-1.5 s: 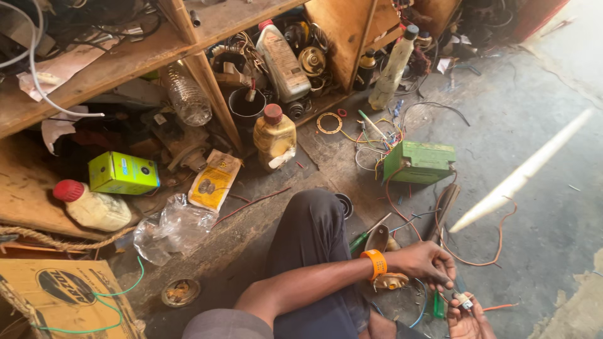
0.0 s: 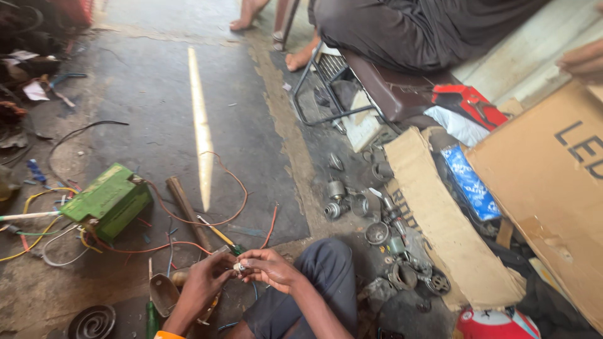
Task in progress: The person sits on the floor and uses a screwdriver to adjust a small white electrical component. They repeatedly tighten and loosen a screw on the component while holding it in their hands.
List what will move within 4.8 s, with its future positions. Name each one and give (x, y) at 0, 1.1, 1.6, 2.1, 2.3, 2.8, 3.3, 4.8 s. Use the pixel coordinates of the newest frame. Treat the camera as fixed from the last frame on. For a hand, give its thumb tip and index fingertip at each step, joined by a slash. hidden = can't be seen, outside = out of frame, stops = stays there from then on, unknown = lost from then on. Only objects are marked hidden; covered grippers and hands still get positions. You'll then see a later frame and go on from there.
small white electrical socket: (239, 269) (251, 268) (248, 274) (253, 274) (253, 276) (255, 278) (256, 276) (249, 256)
left hand: (233, 275)/(233, 265) (246, 272)/(247, 254) (241, 278)/(243, 262) (244, 278)/(247, 265) (243, 280)/(248, 266) (243, 281)/(248, 267) (246, 282)/(248, 268) (241, 263)/(240, 249)
right hand: (246, 262)/(238, 263) (249, 264)/(247, 267) (251, 268)/(247, 266) (373, 281)/(365, 276) (378, 289)/(372, 286) (392, 281)/(389, 278) (383, 269)/(383, 266) (251, 266)/(249, 246)

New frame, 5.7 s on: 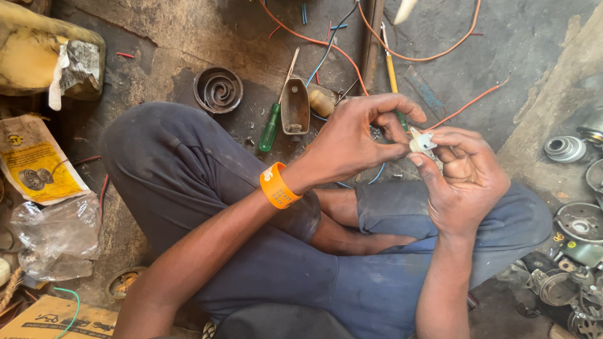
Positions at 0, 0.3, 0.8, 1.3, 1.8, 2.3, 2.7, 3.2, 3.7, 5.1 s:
left hand: (403, 150)/(420, 120) (404, 151)/(415, 125) (406, 153)/(415, 128) (400, 150)/(422, 120) (403, 147)/(436, 107) (401, 149)/(433, 115) (402, 147)/(428, 112) (404, 150)/(424, 119) (417, 150)/(435, 130) (410, 141)/(406, 165)
right hand: (416, 153)/(438, 143) (413, 153)/(434, 136) (412, 150)/(429, 133) (412, 152)/(435, 136) (417, 159)/(455, 140) (416, 157)/(449, 136) (418, 157)/(447, 140) (419, 154)/(438, 141) (428, 148)/(440, 135) (421, 146)/(429, 132)

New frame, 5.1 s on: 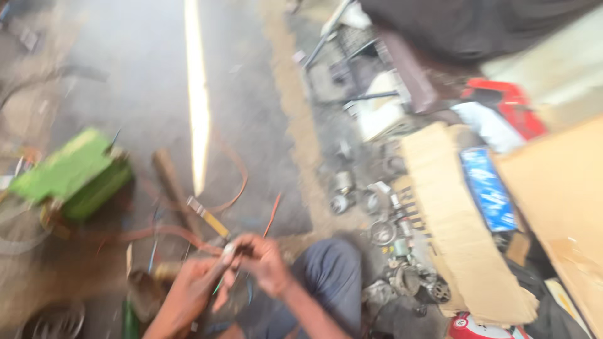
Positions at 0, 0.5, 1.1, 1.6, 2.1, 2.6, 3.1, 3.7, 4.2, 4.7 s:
small white electrical socket: (229, 250) (233, 252) (232, 250) (226, 252) (226, 261) (180, 236) (222, 273) hidden hidden hidden
screwdriver with a fat cream handle: (167, 273) (167, 273) (167, 273) (167, 273) (167, 273) (167, 273) (167, 273) (167, 273) (161, 265) (285, 237)
left hand: (226, 259)/(237, 275) (219, 261)/(222, 253) (222, 259)/(224, 251) (212, 255)/(217, 255) (221, 262)/(225, 251) (171, 243)/(175, 236) (207, 270)/(208, 264) outside outside (171, 239)/(171, 236)
right hand: (233, 258)/(233, 247) (237, 263)/(236, 250) (236, 263)/(236, 250) (235, 264)/(233, 243) (233, 280)/(234, 247) (307, 274)/(318, 256) (217, 280)/(210, 263) (154, 261)/(147, 245) (156, 286)/(144, 265) (279, 254)/(280, 226)

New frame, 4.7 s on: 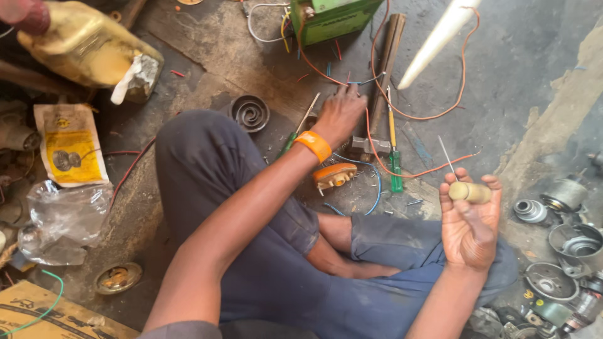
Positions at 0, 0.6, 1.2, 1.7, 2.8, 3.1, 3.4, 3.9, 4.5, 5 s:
small white electrical socket: hidden (392, 151) (391, 212) (397, 229) (375, 216) (389, 176) stops
screwdriver with a fat cream handle: (464, 190) (473, 197) (443, 237) (427, 251) (462, 266) (460, 227) (485, 201) (480, 204) (480, 200) (479, 200)
left hand: (356, 108)/(357, 106) (389, 155)/(395, 142) (381, 218)/(397, 201) (392, 239)/(398, 208) (374, 232)/(382, 205) (389, 190)/(400, 161) (389, 190)/(396, 160) (391, 191)/(401, 162) stops
right hand: (461, 205)/(486, 180) (469, 200)/(470, 184) (417, 225)/(425, 213) (397, 235)/(401, 229) (414, 229)/(415, 222) (412, 187)/(417, 180) (420, 181)/(426, 186) (416, 181)/(426, 180) stops

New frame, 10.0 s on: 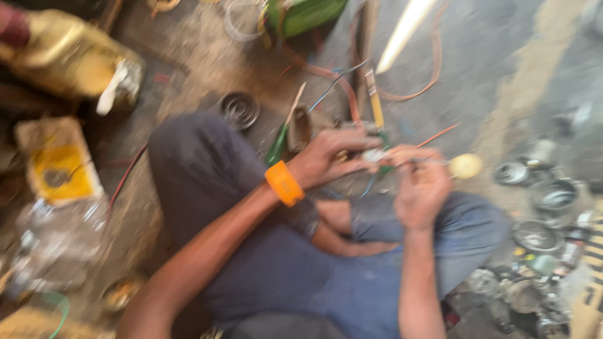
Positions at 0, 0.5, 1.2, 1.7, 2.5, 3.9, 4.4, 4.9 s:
small white electrical socket: (373, 155) (372, 155) (376, 161) (376, 161) (378, 160) (435, 309) (367, 132) (366, 129)
screwdriver with a fat cream handle: (453, 165) (446, 164) (451, 169) (457, 171) (457, 170) (451, 155) (567, 147) (470, 149)
left hand: (367, 171)/(376, 144) (369, 169)/(378, 141) (374, 171)/(384, 144) (376, 177)/(383, 145) (379, 177)/(389, 146) (398, 314)/(434, 298) (376, 150)/(381, 116) (365, 148)/(367, 114)
right hand: (397, 157)/(400, 158) (396, 159)/(397, 157) (402, 158)/(401, 156) (401, 160)/(404, 158) (404, 161)/(406, 160) (408, 149)/(408, 148) (496, 142)/(494, 147) (395, 132)/(403, 129)

